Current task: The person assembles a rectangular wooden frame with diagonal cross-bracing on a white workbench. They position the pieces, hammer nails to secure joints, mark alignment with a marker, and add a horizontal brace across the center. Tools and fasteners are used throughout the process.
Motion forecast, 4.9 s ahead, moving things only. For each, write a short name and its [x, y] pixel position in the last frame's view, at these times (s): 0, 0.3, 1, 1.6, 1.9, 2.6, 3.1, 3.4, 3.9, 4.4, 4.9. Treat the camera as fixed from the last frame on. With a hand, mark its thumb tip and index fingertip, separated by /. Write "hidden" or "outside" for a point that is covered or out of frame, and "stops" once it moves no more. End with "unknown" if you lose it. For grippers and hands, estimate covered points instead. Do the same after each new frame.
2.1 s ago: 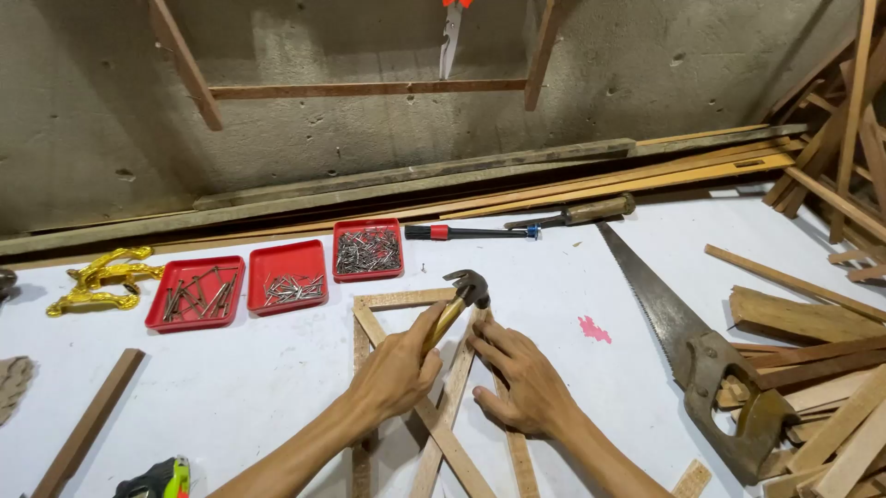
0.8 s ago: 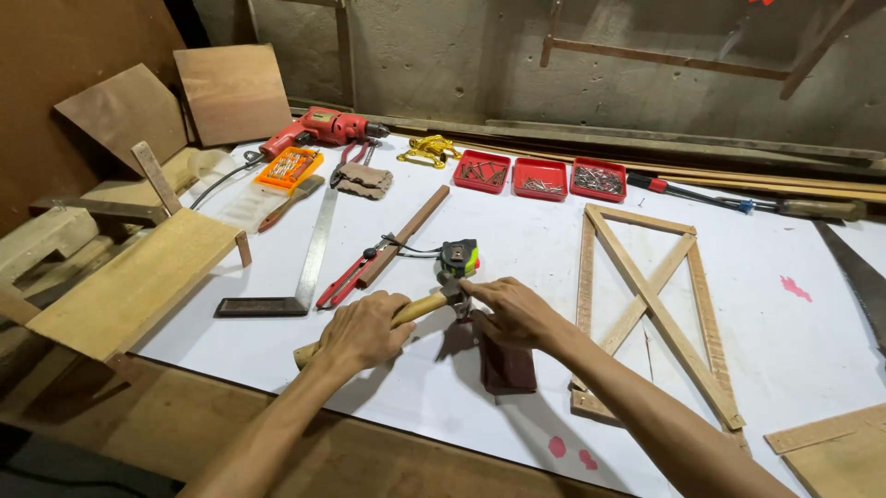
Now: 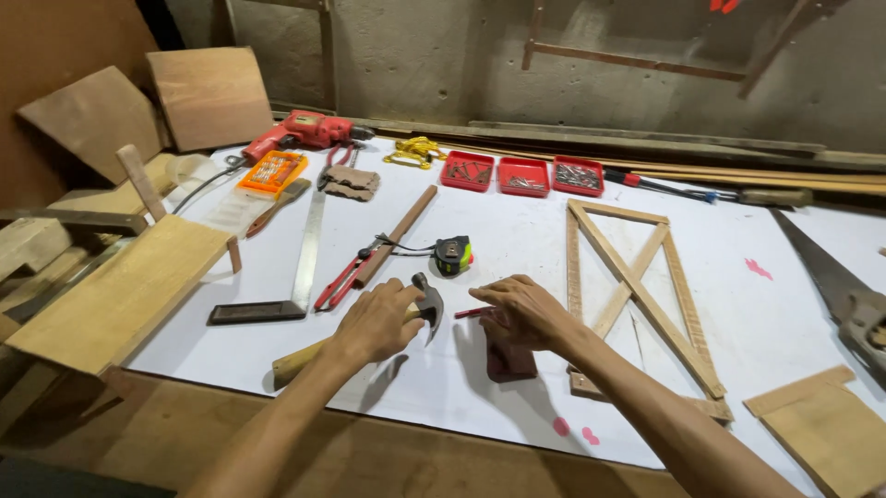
rectangular wooden frame with cross-bracing: [633, 285] [633, 285] [633, 285] [633, 285] [635, 296] [638, 313] [639, 319] [662, 316] [658, 304] [639, 294] [643, 294]
left hand: [420, 326]/[417, 298] [520, 331]/[523, 303] [626, 292]/[626, 277] [657, 282]/[653, 255] [651, 283]/[650, 256] [652, 289]/[650, 278] [611, 353]/[598, 333] [612, 317]/[610, 312] [613, 291]/[613, 278] [603, 317]/[601, 301] [597, 320]/[605, 302]
right hand: [484, 321]/[472, 292] [577, 324]/[573, 295] [679, 294]/[676, 273] [672, 271]/[686, 259] [671, 274]/[681, 262] [685, 298]/[704, 287] [643, 308]/[633, 300] [671, 313]/[669, 303] [675, 314]/[680, 309] [649, 307]/[659, 308] [654, 305]/[658, 292]

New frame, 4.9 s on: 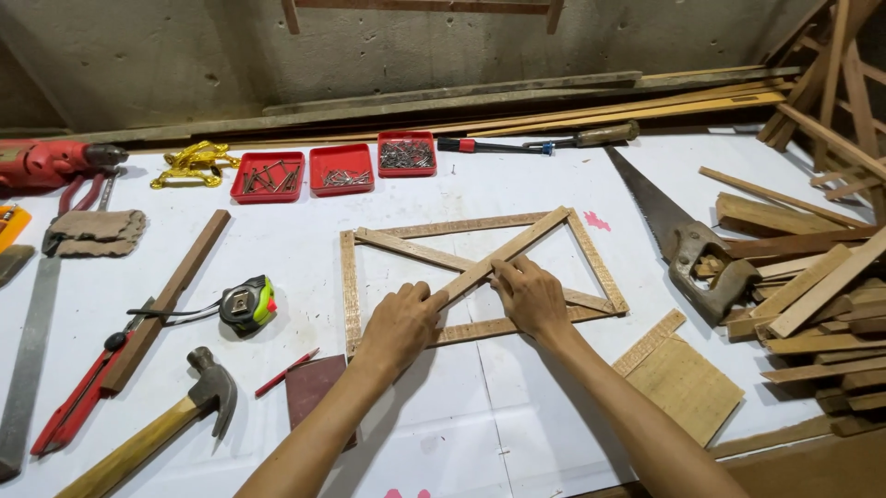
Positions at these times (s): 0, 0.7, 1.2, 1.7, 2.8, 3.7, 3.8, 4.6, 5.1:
rectangular wooden frame with cross-bracing: [480, 273] [467, 254] stops
small metal nail: hidden hidden hidden hidden hidden [324, 187] [335, 201] [459, 261] [488, 240]
left hand: [434, 322]/[439, 298] [417, 318]/[416, 318] [341, 321]/[311, 328] [275, 197]/[278, 204] [306, 160]/[301, 161] [322, 192]/[327, 196] [333, 208]/[339, 211] [452, 270]/[460, 267] [469, 257]/[465, 249]
right hand: [493, 282]/[495, 266] [490, 318]/[489, 280] [392, 297]/[393, 270] [352, 197]/[350, 180] [321, 163]/[319, 160] [329, 188]/[327, 185] [338, 203]/[331, 196] [467, 261]/[466, 264] [495, 243]/[491, 239]

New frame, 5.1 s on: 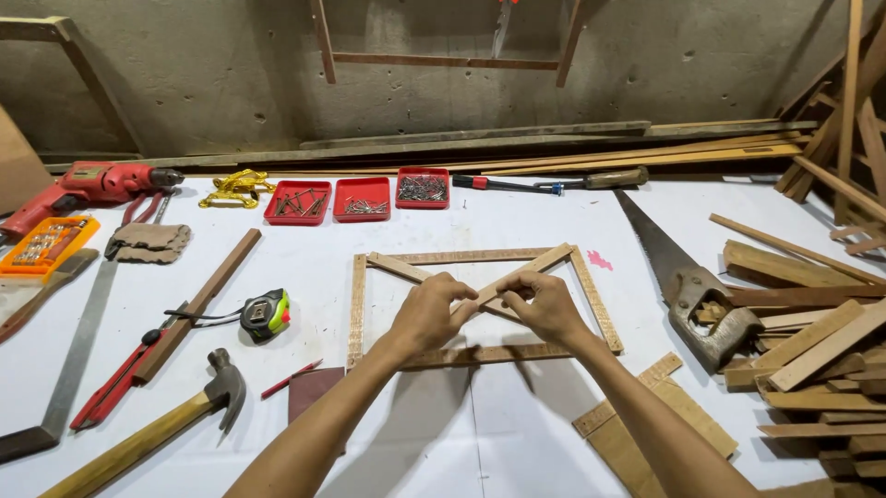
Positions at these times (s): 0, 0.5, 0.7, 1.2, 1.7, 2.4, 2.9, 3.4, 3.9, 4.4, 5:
claw hammer with wooden handle: [131, 445] [131, 445] [131, 445] [131, 445] [131, 445] [131, 445] [131, 445] [131, 445] [139, 430] [135, 418] [250, 383]
left hand: [476, 309]/[474, 300] [462, 305]/[461, 315] [461, 304]/[455, 314] [475, 295]/[471, 301] [491, 294]/[473, 303] [489, 285]/[478, 299] [468, 296]/[463, 288] [256, 353]/[246, 329] [162, 428]/[146, 396] [170, 409]/[140, 410] [290, 397]/[270, 375]
right hand: [504, 295]/[500, 291] [495, 293]/[492, 292] [493, 296]/[490, 293] [488, 298]/[487, 296] [493, 300]/[488, 296] [494, 304]/[492, 301] [510, 297]/[502, 282] [310, 333]/[294, 308] [210, 430]/[165, 371] [200, 426]/[172, 375] [328, 418]/[315, 363]

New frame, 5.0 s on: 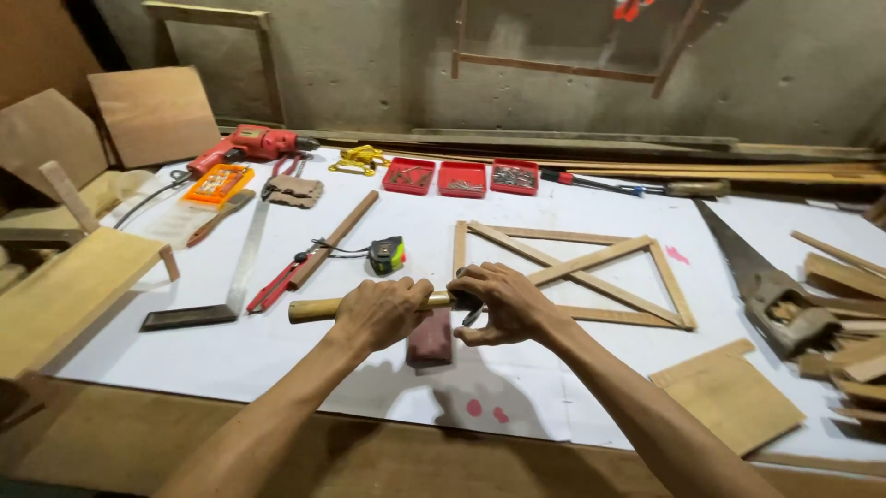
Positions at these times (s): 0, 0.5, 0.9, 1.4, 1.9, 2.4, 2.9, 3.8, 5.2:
claw hammer with wooden handle: [390, 304] [489, 290] [492, 279] [495, 280] [510, 283] [513, 283] [512, 294] [514, 291] [529, 301]
left hand: [430, 314]/[416, 295] [529, 306]/[517, 286] [537, 279]/[518, 276] [541, 277]/[530, 277] [546, 275]/[568, 252] [551, 275]/[571, 253] [548, 283]/[569, 261] [548, 280]/[564, 248] [560, 288]/[578, 250]
right hand: [461, 333]/[453, 291] [573, 332]/[567, 278] [585, 293]/[587, 287] [574, 289]/[577, 288] [574, 289]/[575, 287] [575, 287]/[576, 286] [577, 290]/[576, 290] [571, 290]/[572, 288] [575, 283]/[574, 278]

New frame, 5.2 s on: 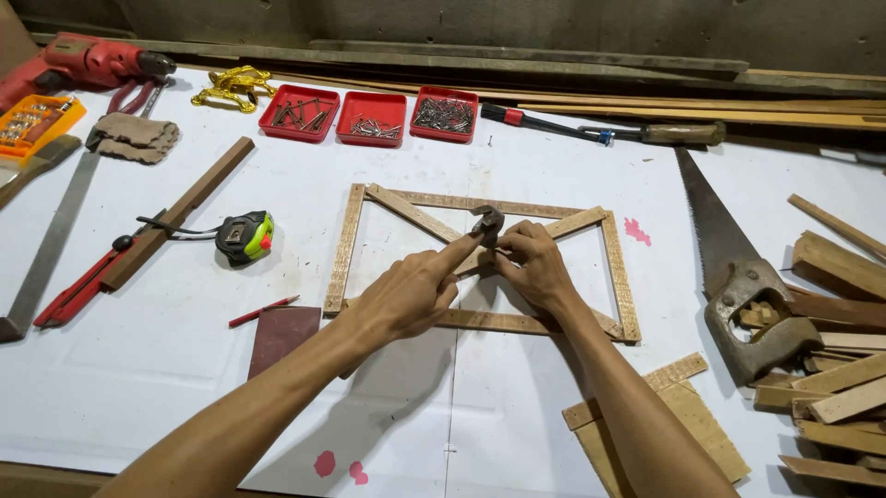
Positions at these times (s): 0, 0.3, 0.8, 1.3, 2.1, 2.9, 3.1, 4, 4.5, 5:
claw hammer with wooden handle: [419, 290] [426, 286] [425, 298] [426, 305] [428, 292] [429, 314] [433, 289] [432, 315] [391, 303] [300, 309]
left hand: [448, 283]/[476, 229] [456, 276]/[482, 216] [454, 294]/[488, 237] [452, 294]/[475, 236] [455, 286]/[478, 215] [457, 303]/[471, 243] [462, 286]/[475, 216] [458, 302]/[474, 245] [416, 293]/[424, 235] [309, 309]/[319, 270]
right hand: [493, 256]/[493, 249] [491, 258]/[493, 255] [492, 257]/[494, 255] [494, 259]/[493, 253] [498, 262]/[495, 257] [500, 262]/[497, 258] [500, 262]/[497, 257] [502, 264]/[501, 260] [500, 262]/[493, 255] [372, 265]/[347, 214]

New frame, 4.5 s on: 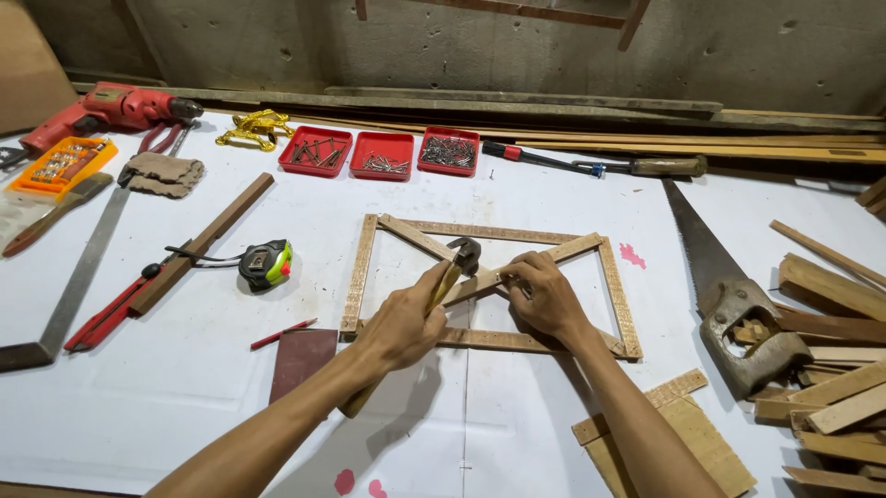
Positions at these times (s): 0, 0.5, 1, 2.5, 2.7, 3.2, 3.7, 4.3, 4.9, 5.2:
claw hammer with wooden handle: [408, 325] [295, 342] [110, 389] [151, 373] stops
left hand: [436, 312]/[443, 259] [340, 327]/[348, 291] [157, 373]/[168, 331] [451, 342]/[455, 313] [471, 312]/[470, 280] [479, 302]/[475, 284] [476, 299]/[490, 279] [480, 300]/[469, 292] stops
right hand: [510, 286]/[503, 279] [395, 287]/[374, 240] [251, 327]/[221, 299] [514, 325]/[511, 303] [512, 313]/[519, 294] [509, 300]/[513, 287] [506, 305]/[504, 287] [503, 304]/[508, 289] [509, 301]/[519, 289] [511, 301]/[519, 295]

